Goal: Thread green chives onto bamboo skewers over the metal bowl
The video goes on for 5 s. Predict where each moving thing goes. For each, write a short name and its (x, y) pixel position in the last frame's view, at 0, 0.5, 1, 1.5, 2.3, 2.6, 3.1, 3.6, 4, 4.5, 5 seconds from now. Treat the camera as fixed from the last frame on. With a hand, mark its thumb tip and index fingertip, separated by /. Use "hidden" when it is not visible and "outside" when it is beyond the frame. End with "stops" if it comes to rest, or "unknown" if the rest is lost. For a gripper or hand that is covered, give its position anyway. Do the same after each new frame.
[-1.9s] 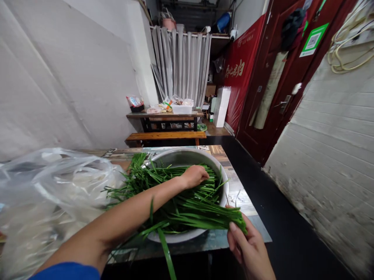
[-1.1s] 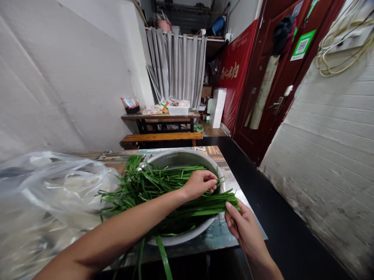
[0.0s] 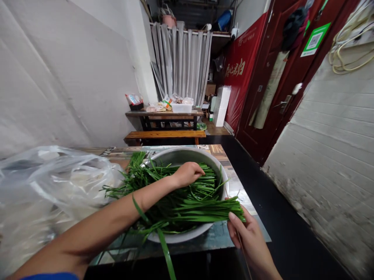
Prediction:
bunch of skewered green chives: (205, 211) (205, 209) (206, 210) (205, 210) (206, 203) (206, 203) (206, 204) (210, 205) (220, 215) (237, 204) (233, 207)
bamboo skewer: (243, 247) (243, 240) (243, 239) (243, 240) (250, 245) (250, 247) (250, 248) (246, 246) (263, 226) (284, 203) (267, 195)
left hand: (203, 176)/(207, 177) (206, 173)/(208, 174) (203, 176)/(207, 172) (203, 172)/(203, 174) (217, 178)/(221, 178) (217, 178)/(221, 178) (219, 181)/(222, 179) (221, 192)/(226, 191) (214, 228)/(219, 216) (169, 203)/(169, 202) unknown
right hand: (230, 212)/(226, 205) (230, 209)/(226, 206) (230, 208)/(226, 202) (230, 209)/(226, 201) (230, 198)/(228, 201) (230, 198)/(228, 199) (231, 198)/(227, 198) (230, 198)/(226, 196) (244, 216)/(240, 209) (282, 213)/(276, 202) (271, 212)/(264, 201)

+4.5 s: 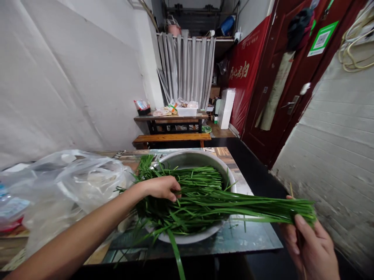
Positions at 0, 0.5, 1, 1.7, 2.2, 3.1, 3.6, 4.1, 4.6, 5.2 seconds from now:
bunch of skewered green chives: (245, 206) (241, 209) (242, 209) (254, 220) (243, 234) (207, 210) (208, 210) (205, 211) stops
bamboo skewer: (294, 206) (276, 198) (277, 198) (296, 210) (277, 207) (248, 201) stops
right hand: (292, 215)/(286, 204) (281, 215)/(273, 204) (282, 218)/(275, 206) (297, 233)/(285, 217) unknown

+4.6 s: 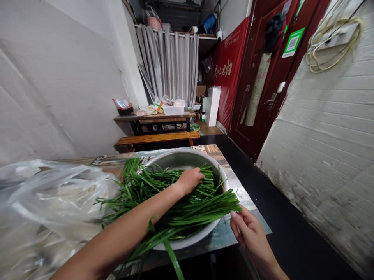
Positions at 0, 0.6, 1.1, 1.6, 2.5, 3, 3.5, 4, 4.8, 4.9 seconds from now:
bamboo skewer: (237, 194) (238, 196) (239, 196) (238, 195) (238, 195) (239, 196) (242, 242) (241, 238) (238, 198) (238, 199)
left hand: (202, 181)/(203, 181) (206, 176)/(206, 177) (213, 179)/(213, 177) (217, 178)/(218, 178) (217, 182)/(218, 180) (220, 196)/(222, 192) (204, 176)/(206, 175) (204, 172)/(203, 170) (202, 165)/(204, 167) (202, 165)/(203, 167)

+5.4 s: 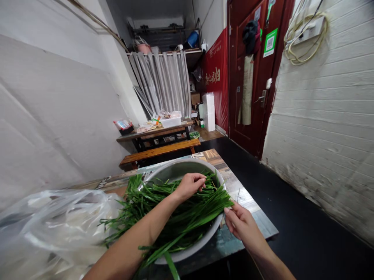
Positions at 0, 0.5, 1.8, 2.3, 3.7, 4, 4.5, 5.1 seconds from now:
left hand: (206, 180)/(208, 181) (210, 183)/(211, 183) (213, 196)/(218, 194) (202, 184)/(203, 182) (188, 200)/(191, 201) (190, 199)/(196, 196) (186, 195)/(189, 199) (206, 190)/(211, 184)
right hand: (223, 207)/(222, 210) (224, 207)/(222, 211) (223, 208)/(224, 215) (226, 214)/(225, 220) (227, 215)/(228, 222) (227, 215)/(227, 220) (227, 215)/(227, 221) (224, 213)/(223, 216)

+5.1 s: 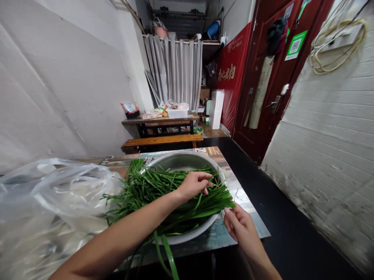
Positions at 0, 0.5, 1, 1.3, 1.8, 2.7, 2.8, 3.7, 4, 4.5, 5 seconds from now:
left hand: (208, 183)/(213, 178) (211, 179)/(211, 177) (213, 182)/(214, 178) (213, 182)/(214, 178) (213, 192)/(220, 189) (212, 178)/(214, 177) (212, 182)/(214, 180) (214, 183)/(216, 179) (215, 185)/(218, 183) (201, 177)/(205, 176) (203, 179)/(206, 178)
right hand: (225, 207)/(222, 210) (225, 207)/(222, 212) (224, 206)/(222, 211) (224, 207)/(222, 211) (225, 207)/(224, 214) (226, 208)/(226, 218) (226, 208)/(225, 216) (225, 207)/(224, 215) (225, 207)/(225, 216) (227, 214)/(226, 222) (227, 212)/(227, 221)

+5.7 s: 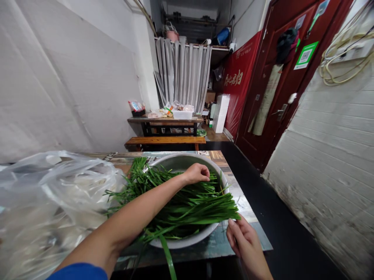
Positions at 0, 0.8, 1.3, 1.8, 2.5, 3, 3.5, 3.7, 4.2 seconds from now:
single green chive leaf: hidden hidden hidden hidden (211, 168) (212, 151) (215, 171) (217, 176) (221, 181)
left hand: (210, 181)/(210, 178) (202, 176)/(206, 173) (205, 176)/(207, 176) (205, 178)/(209, 178) (212, 170)/(213, 171) (211, 154)/(212, 152) (214, 171)/(215, 173) (215, 179)/(215, 179) (221, 184)/(219, 183)

